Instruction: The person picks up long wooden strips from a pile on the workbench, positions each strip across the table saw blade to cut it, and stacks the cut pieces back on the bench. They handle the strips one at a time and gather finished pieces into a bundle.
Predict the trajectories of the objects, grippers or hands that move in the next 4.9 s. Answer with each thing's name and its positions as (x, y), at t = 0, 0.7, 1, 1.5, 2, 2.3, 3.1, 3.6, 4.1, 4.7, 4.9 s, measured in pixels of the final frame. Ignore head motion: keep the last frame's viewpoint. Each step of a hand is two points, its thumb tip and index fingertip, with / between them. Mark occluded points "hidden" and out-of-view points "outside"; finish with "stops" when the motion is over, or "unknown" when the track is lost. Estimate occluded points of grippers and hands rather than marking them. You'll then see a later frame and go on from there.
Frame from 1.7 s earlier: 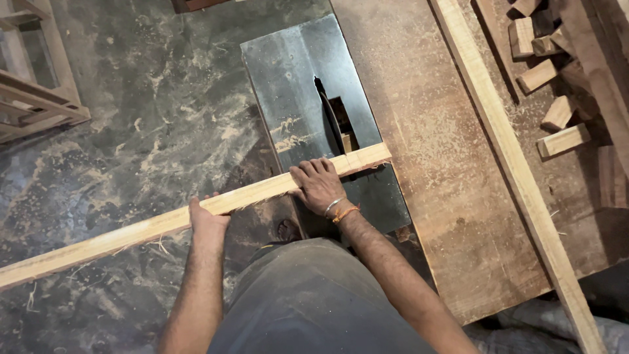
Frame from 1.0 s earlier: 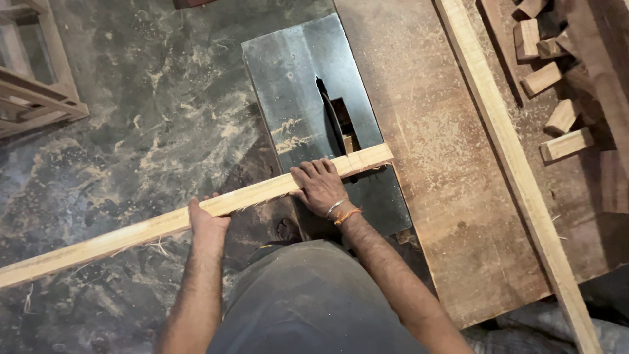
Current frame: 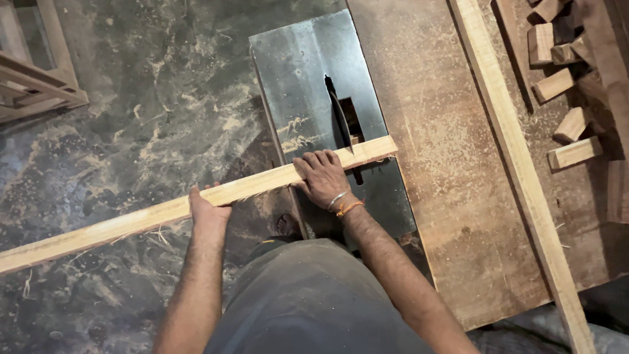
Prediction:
long pale wooden strip with splintered edge: (182, 207) (182, 213) (182, 208) (175, 206) (167, 207) (151, 217) (190, 225) (398, 148) (527, 141) (545, 106) (545, 106)
long pale yellow wooden strip: (511, 128) (511, 128) (511, 128) (511, 128) (511, 128) (511, 128) (511, 128) (511, 128) (511, 128) (483, 111) (483, 121)
left hand: (190, 184)/(203, 183) (193, 190)/(205, 190) (190, 185)/(202, 185) (188, 181)/(202, 180) (186, 178)/(195, 179) (179, 185)/(190, 185) (245, 216)/(255, 218) (470, 242)/(471, 249) (543, 198)/(541, 199) (510, 211)/(499, 207) (506, 217)/(494, 215)
right hand: (294, 184)/(296, 159) (297, 192)/(299, 167) (296, 186)/(296, 162) (292, 180)/(293, 155) (292, 173)/(291, 149) (287, 177)/(283, 145) (356, 248)/(375, 237) (474, 344)/(505, 327) (529, 327)/(562, 325) (517, 274)/(548, 264) (517, 280)/(543, 272)

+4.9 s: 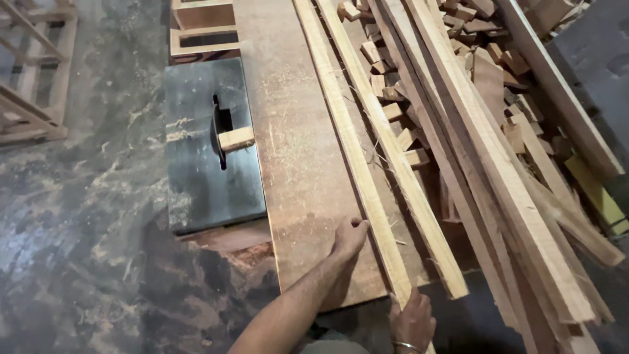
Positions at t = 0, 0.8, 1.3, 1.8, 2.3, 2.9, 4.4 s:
long pale yellow wooden strip: (349, 143) (307, 177) (54, 236) (26, 274) (41, 248) (21, 230) (40, 212)
left hand: (367, 223)/(363, 225) (343, 226)/(352, 239) (78, 230)/(103, 232) (14, 260)/(38, 260) (22, 231)/(45, 232) outside/(24, 230) outside/(19, 212)
right hand: (392, 296)/(415, 287) outside/(411, 351) (241, 273)/(243, 258) (274, 160)/(273, 138) (292, 119)/(311, 123) (154, 215)/(161, 185) (129, 200)/(143, 176)

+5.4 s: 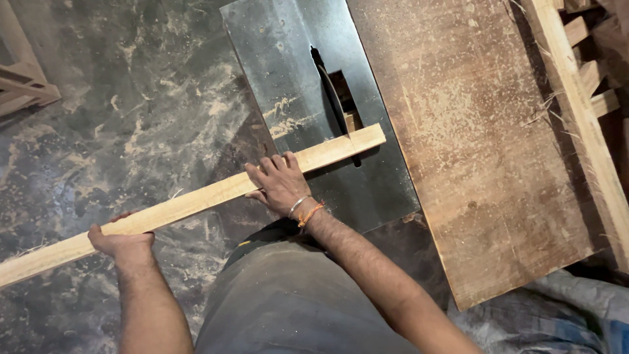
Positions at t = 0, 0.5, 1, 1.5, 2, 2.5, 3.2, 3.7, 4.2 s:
long pale yellow wooden strip: (145, 220) (144, 216) (143, 211) (134, 207) (112, 228) (135, 226) (130, 225) (116, 228) (123, 213)
left hand: (87, 225)/(111, 219) (88, 222)/(111, 214) (84, 216)/(108, 210) (79, 212)/(103, 206) (42, 241)/(65, 235) (90, 225)/(112, 222) (80, 225)/(104, 221) (63, 232)/(86, 227) (41, 221)/(74, 217)
right hand: (247, 197)/(248, 165) (246, 192)/(246, 158) (244, 188)/(245, 155) (242, 175)/(240, 142) (231, 192)/(215, 161) (251, 197)/(248, 165) (250, 191)/(248, 158) (244, 192)/(232, 159) (286, 224)/(288, 203)

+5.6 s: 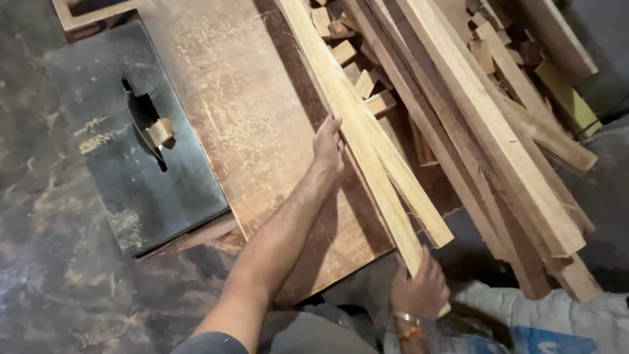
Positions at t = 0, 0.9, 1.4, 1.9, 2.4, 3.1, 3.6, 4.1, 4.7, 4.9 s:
long pale wooden strip with splintered edge: (371, 128) (371, 128) (371, 128) (371, 128) (353, 103) (321, 87) (310, 88) (303, 90) stops
long pale yellow wooden strip: (341, 103) (335, 56) (335, 56) (335, 56) (347, 102) (328, 85) (318, 85) (311, 87) stops
left hand: (336, 119)/(340, 110) (555, 131)/(562, 115) outside (515, 113)/(507, 103) (364, 138)/(352, 139) (377, 147)/(349, 148) (372, 156)/(348, 154) (369, 158)/(327, 155) stops
right hand: (400, 255)/(426, 244) outside outside outside (426, 221)/(443, 191) (387, 236)/(402, 204) (389, 240)/(402, 211) (380, 239)/(397, 213) stops

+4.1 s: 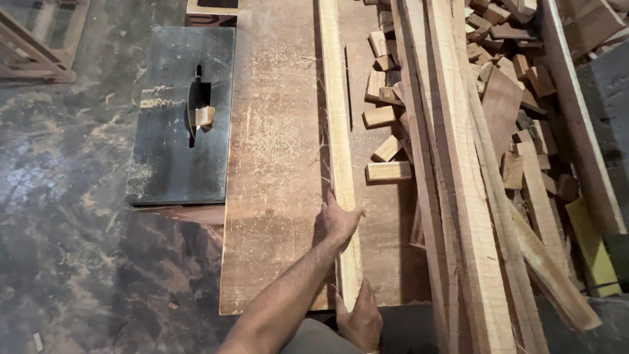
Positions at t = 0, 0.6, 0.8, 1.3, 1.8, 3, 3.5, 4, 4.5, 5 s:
long pinkish wooden strip: (464, 152) (464, 152) (464, 152) (464, 152) (464, 152) (437, 136) (392, 120) (350, 118) (348, 117) (345, 122)
left hand: (363, 213)/(327, 192) (364, 210)/(330, 189) (364, 210)/(332, 190) (365, 207)/(339, 194) (365, 210)/(331, 192) (440, 179)/(438, 182) (400, 173)/(402, 175) (362, 174)/(371, 181) (363, 179)/(363, 182) (360, 201)/(339, 186)
right hand: (338, 295)/(365, 277) (337, 291)/(367, 274) (339, 293)/(368, 275) (344, 290)/(371, 272) (344, 292)/(368, 273) (410, 312)/(456, 293) (379, 292)/(414, 272) (358, 284)/(390, 266) (358, 284)/(389, 266) (348, 291)/(377, 274)

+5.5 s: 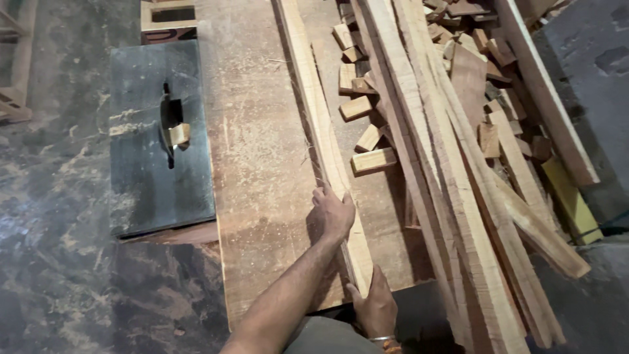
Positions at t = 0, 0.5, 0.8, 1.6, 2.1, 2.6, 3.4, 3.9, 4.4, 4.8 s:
long tan wooden strip: (442, 143) (443, 141) (427, 146) (389, 135) (342, 132) (343, 129) (332, 135) stops
left hand: (347, 195)/(324, 184) (402, 187)/(392, 175) (433, 178)/(427, 183) (390, 175)/(406, 188) (349, 169)/(360, 176) (347, 167)/(359, 176) (348, 182)/(322, 175) (365, 204)/(326, 178) (382, 195)/(353, 167) (418, 190)/(409, 185)
right hand: (350, 283)/(377, 263) (466, 292)/(506, 281) (439, 317)/(477, 286) (401, 307)/(426, 291) (379, 289)/(404, 270) (374, 287)/(402, 268) (362, 292)/(388, 272) (359, 297)/(385, 273) (445, 299)/(487, 292) (478, 328)/(511, 309)

